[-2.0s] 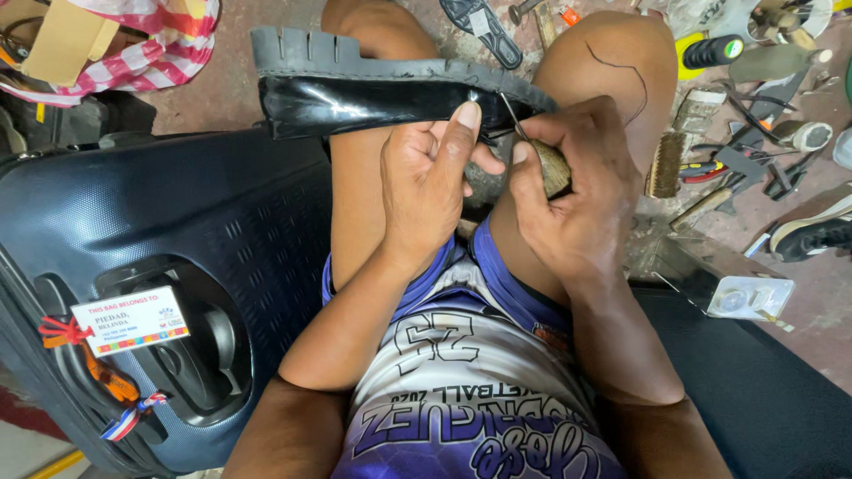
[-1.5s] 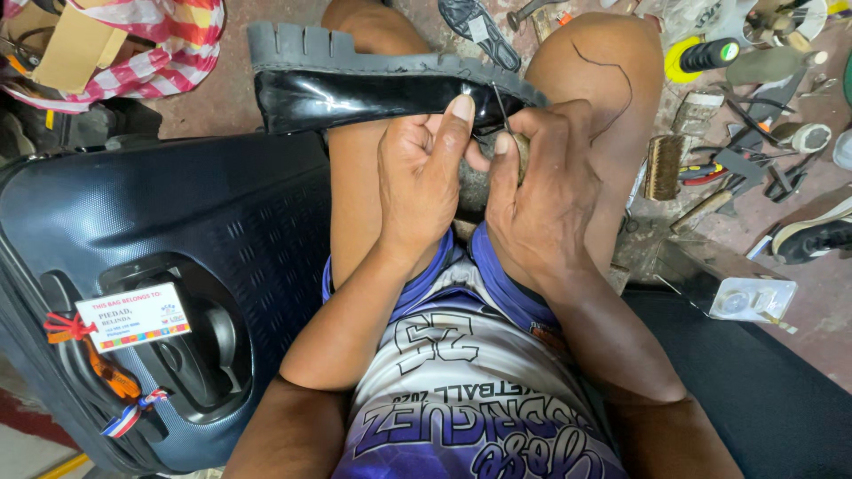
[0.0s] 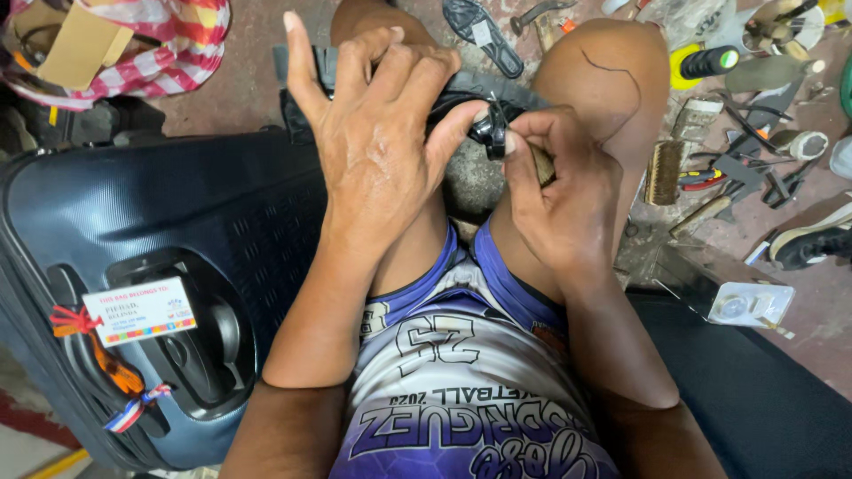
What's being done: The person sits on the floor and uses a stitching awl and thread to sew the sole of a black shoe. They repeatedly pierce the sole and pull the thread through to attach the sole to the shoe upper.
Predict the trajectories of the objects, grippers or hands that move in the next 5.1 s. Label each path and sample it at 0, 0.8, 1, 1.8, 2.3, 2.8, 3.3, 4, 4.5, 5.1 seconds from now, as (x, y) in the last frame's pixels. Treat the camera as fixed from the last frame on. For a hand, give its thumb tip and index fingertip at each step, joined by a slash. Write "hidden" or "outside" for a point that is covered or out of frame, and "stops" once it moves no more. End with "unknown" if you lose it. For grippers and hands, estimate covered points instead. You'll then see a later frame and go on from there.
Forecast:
black shoe with grey sole: (423, 96) (429, 98) (430, 99) (413, 65) (411, 65) (447, 48) (471, 50) (409, 39) (395, 45) (393, 48)
wooden-handled stitching awl: (535, 157) (575, 159) (679, 154) (566, 112) (589, 73) (633, 30) (622, 25) (598, 25) (571, 16) (562, 6)
left hand: (481, 109)/(444, 66) (477, 114)/(446, 67) (477, 116)/(447, 62) (468, 147)/(447, 117) (447, 85)/(473, 87) (475, 25)/(507, 48) (479, 2)/(492, 55) (497, 70)/(490, 75) (495, 75)/(494, 38) (478, 61)/(486, 28)
right hand: (507, 131)/(516, 138) (595, 110)/(573, 123) (718, 96)/(680, 102) (518, 109)/(538, 57) (541, 79)/(550, 49) (572, 28)/(565, 9) (570, 25)/(564, 12) (536, 46)/outside (502, 31)/outside (489, 27)/outside

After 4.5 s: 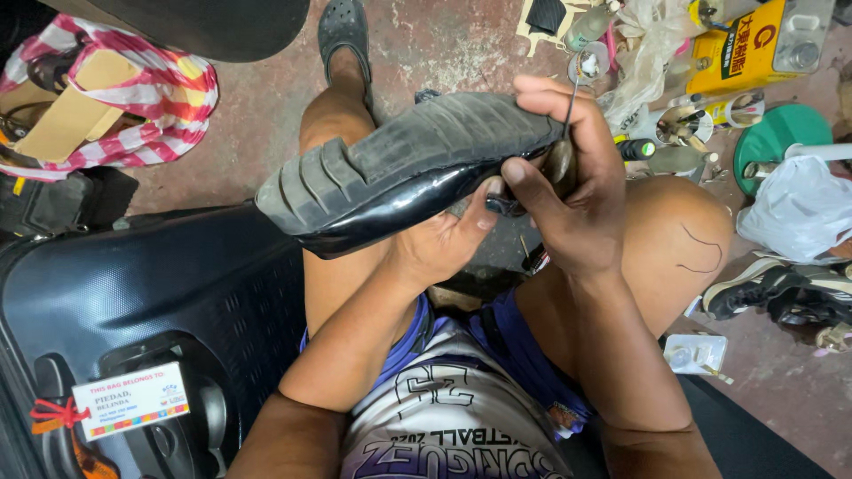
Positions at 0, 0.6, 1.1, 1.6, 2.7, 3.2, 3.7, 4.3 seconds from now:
black shoe with grey sole: (410, 166) (410, 170) (405, 162) (376, 150) hidden hidden hidden (403, 109)
wooden-handled stitching awl: (560, 157) (552, 148) (539, 140) (512, 148) (459, 132) (452, 141) (445, 151) (472, 154)
left hand: (495, 191)/(493, 161) (486, 186)/(487, 154) (460, 168)/(476, 145) (415, 143)/(428, 145) (403, 136)/(419, 125) (447, 104)/(460, 101) (429, 106)/(446, 105) (361, 127)/(374, 136)
right hand: (505, 164)/(528, 113) (493, 158)/(514, 113) (478, 138)/(501, 103) (472, 140)/(488, 102) (434, 135)/(455, 105) (411, 137)/(431, 139) (423, 144)/(440, 129) (438, 164)/(456, 129)

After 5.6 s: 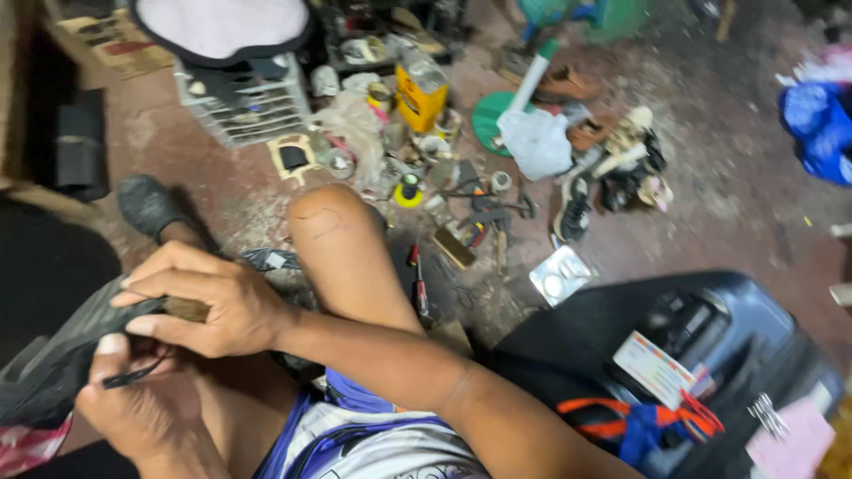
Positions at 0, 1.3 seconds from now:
black shoe with grey sole: (64, 353) (161, 349)
wooden-handled stitching awl: (184, 309) (249, 291)
left hand: (112, 339)/(124, 319) (128, 370)/(166, 339)
right hand: (133, 326)/(121, 304) (214, 319)/(217, 291)

